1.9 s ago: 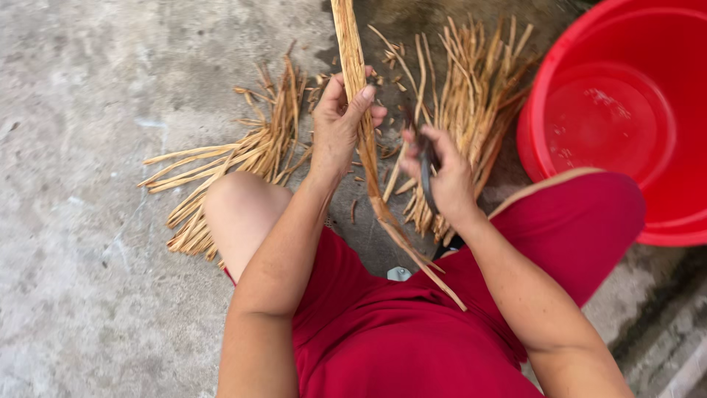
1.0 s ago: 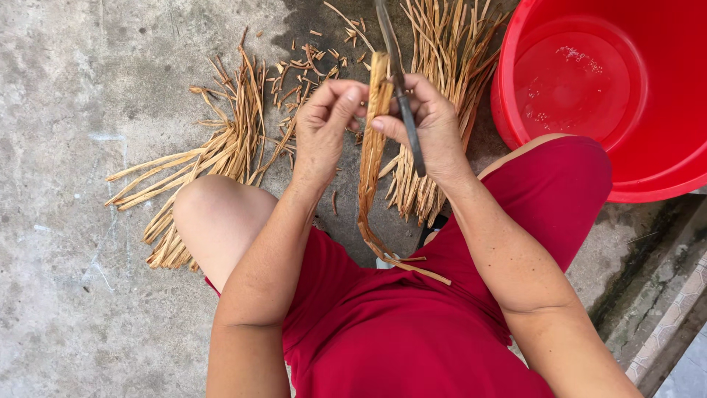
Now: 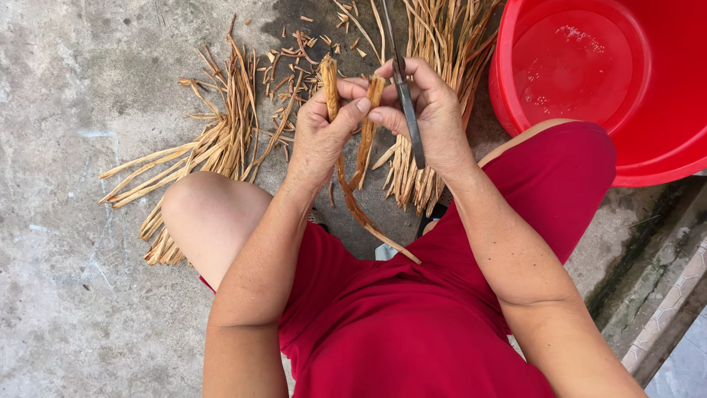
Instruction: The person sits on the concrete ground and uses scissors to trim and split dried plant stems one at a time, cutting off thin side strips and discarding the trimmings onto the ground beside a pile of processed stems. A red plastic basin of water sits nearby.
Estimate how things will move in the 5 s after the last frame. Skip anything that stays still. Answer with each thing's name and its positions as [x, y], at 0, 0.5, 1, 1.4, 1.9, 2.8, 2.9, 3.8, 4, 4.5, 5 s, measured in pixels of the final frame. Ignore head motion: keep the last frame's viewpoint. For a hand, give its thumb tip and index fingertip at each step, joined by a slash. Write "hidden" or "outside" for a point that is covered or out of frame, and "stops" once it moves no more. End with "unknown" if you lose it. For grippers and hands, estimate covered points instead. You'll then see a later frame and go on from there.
dark metal scissors: [400, 77] [369, 103] [368, 104] [368, 104] [383, 96] [367, 120] [368, 116] [365, 112] [367, 114] [391, 91] [577, 92]
bunch of dried plant stems: [348, 155] [335, 149] [342, 152] [343, 151] [346, 145] [267, 133] [282, 131] [333, 139] [331, 139] [314, 135] [358, 101]
left hand: [363, 102]/[364, 99] [330, 80]/[329, 67] [340, 85]/[341, 82] [336, 85]/[339, 81] [339, 85]/[345, 66] [179, 56]/[187, 38] [253, 64]/[250, 49] [341, 100]/[336, 98] [337, 100]/[331, 100] [308, 95]/[316, 94] [379, 82]/[387, 73]
right hand: [372, 113]/[383, 74] [346, 153]/[374, 83] [343, 150]/[371, 86] [345, 145]/[364, 96] [356, 133]/[366, 101] [346, 150]/[358, 114] [346, 146]/[360, 111] [341, 147]/[361, 97] [343, 149]/[362, 112] [364, 107]/[371, 92] [595, 51]/[570, 67]

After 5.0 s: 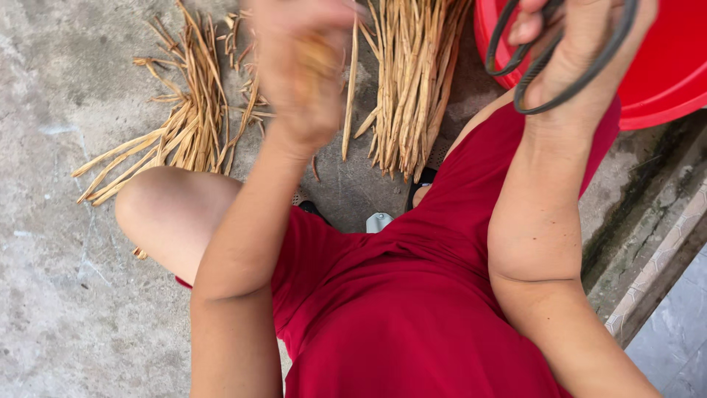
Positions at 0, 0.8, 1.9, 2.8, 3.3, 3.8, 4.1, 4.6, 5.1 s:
dark metal scissors: [563, 28] [582, 28] [470, 9] [347, 55] [340, 56] [375, 43] [349, 84] [377, 49] [410, 19]
bunch of dried plant stems: [315, 66] [391, 99] hidden hidden hidden hidden hidden hidden hidden
bunch of dried plant stems: hidden [250, 102] [244, 69] [319, 63] [310, 58] [253, 50] [237, 56] [255, 57] [286, 68]
left hand: [334, 41]/[340, 29] [384, 138]/[409, 112] [256, 81]/[258, 82] [333, 116]/[305, 56] [318, 77]/[337, 50] [283, 57]/[282, 49] [280, 58]/[271, 55] [294, 71]/[290, 56] [319, 104]/[320, 86]
right hand: outside outside/[578, 6] [435, 4]/outside [314, 88]/[324, 54] [325, 94]/[323, 59] [348, 91]/[359, 27] [341, 133]/[348, 73] [351, 83]/[362, 52] [379, 50]/[390, 10]

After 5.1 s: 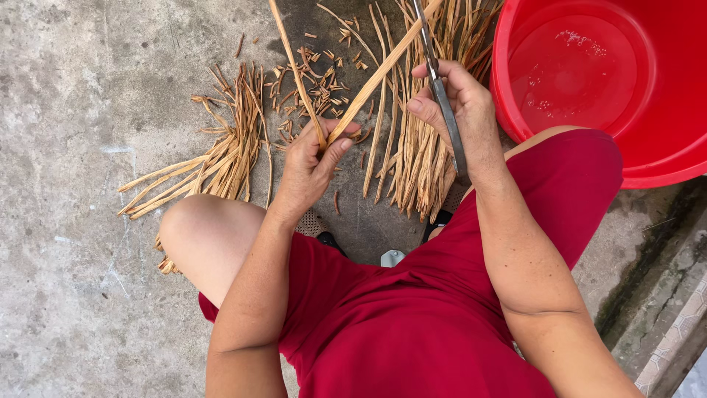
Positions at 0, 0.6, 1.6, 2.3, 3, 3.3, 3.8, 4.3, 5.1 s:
dark metal scissors: [435, 80] [441, 82] [448, 59] [396, 109] [374, 138] [363, 188] [393, 140] [427, 78] [397, 101]
bunch of dried plant stems: [329, 111] [303, 119] [332, 139] [406, 163] [363, 156] [328, 158] [305, 144] [355, 166] [349, 154]
left hand: [351, 142]/[354, 128] [308, 147]/[323, 140] [327, 189]/[341, 192] [435, 213]/[441, 170] [342, 99]/[343, 85] [276, 68]/[281, 46] [301, 79]/[302, 65] [369, 130]/[377, 116] [358, 111]/[359, 102]
right hand: [408, 102]/[419, 72] [413, 98]/[417, 82] [424, 64]/[422, 65] [386, 123]/[376, 127] [350, 165]/[355, 136] [346, 196]/[346, 170] [365, 147]/[373, 117] [388, 97]/[404, 77] [369, 125]/[387, 84]

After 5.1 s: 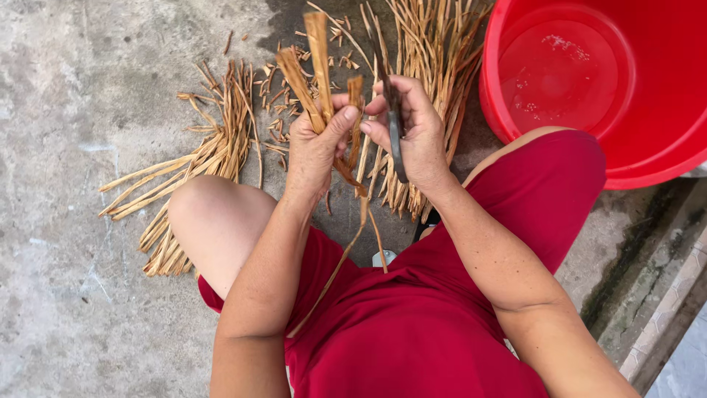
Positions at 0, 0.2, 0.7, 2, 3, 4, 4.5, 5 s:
dark metal scissors: [391, 102] [378, 105] [362, 114] [400, 91] [429, 79] [366, 118] [357, 126] [385, 106]
bunch of dried plant stems: [342, 155] [331, 152] [334, 156] [351, 159] [373, 174] [334, 161] stops
left hand: [351, 111]/[352, 102] [330, 103]/[332, 94] [337, 107]/[338, 104] [351, 120]/[361, 102] [359, 137]/[388, 143] [334, 116]/[336, 109] [330, 113]/[335, 110] [342, 119]/[347, 112]
right hand: [363, 125]/[380, 84] [351, 147]/[371, 93] [341, 153]/[365, 100] [367, 115]/[379, 90] [389, 101]/[404, 71] [344, 152]/[365, 108] [333, 159]/[351, 114] [358, 128]/[370, 98]

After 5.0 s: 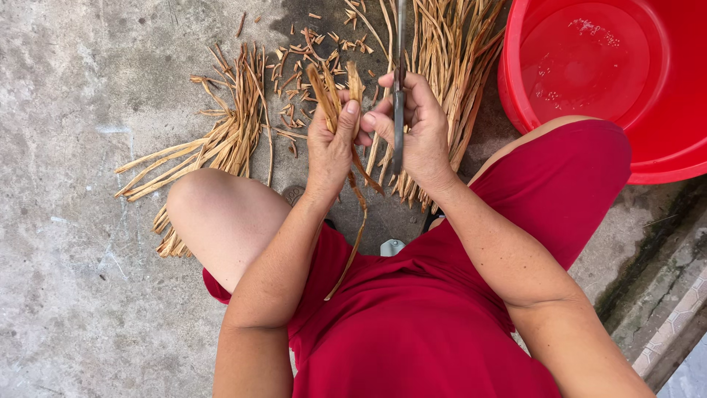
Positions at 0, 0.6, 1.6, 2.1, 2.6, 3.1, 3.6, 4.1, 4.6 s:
dark metal scissors: [398, 91] [415, 83] [402, 95] [424, 82] [433, 79] [428, 81] [419, 86] [365, 117] [363, 120]
bunch of dried plant stems: [348, 149] [355, 145] [354, 149] [360, 156] [363, 158] [362, 159] [363, 159] [345, 149] [345, 150]
left hand: [353, 104]/[359, 97] [355, 109]/[360, 94] [358, 115]/[351, 105] [376, 127]/[377, 120] [375, 126]/[375, 124] [373, 129]/[376, 126] [369, 122]/[373, 115] [329, 98]/[330, 94] [326, 96]/[331, 96]
right hand: [369, 113]/[383, 82] [379, 109]/[396, 70] [373, 119]/[389, 72] [391, 106]/[404, 68] [399, 102]/[413, 61] [394, 99]/[409, 63] [382, 107]/[399, 68] [339, 158]/[363, 101] [342, 152]/[357, 112]

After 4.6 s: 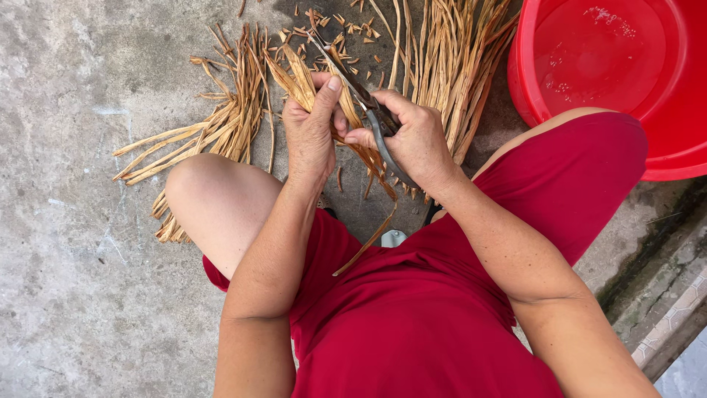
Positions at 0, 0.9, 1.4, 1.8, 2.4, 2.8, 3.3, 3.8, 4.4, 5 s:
dark metal scissors: [370, 107] [405, 78] [533, 85] [628, 97] [637, 92] [584, 88] [565, 89] [567, 58] [416, 67] [394, 84]
bunch of dried plant stems: [349, 138] [362, 131] [336, 69] [451, 76] [428, 126] hidden hidden hidden hidden hidden
pair of dried plant stems: hidden hidden hidden [275, 126] [275, 126] [275, 126] [275, 126] [266, 107] [333, 69] [382, 57]
left hand: [332, 81]/[336, 81] [380, 106]/[383, 90] [354, 66]/[338, 62] [465, 72]/[470, 66] [419, 181]/[452, 167] [314, 114]/[318, 105] [289, 152]/[250, 154] [275, 120]/[268, 125] [331, 83]/[338, 66] [378, 90]/[389, 71]
right hand: [347, 140]/[364, 98] [378, 97]/[389, 65] [518, 53]/[521, 52] [654, 58]/[656, 60] [640, 58]/[639, 66] [587, 69]/[582, 73] [553, 86]/[563, 71] [528, 64]/[551, 44] [387, 94]/[401, 63] [373, 101]/[390, 71]

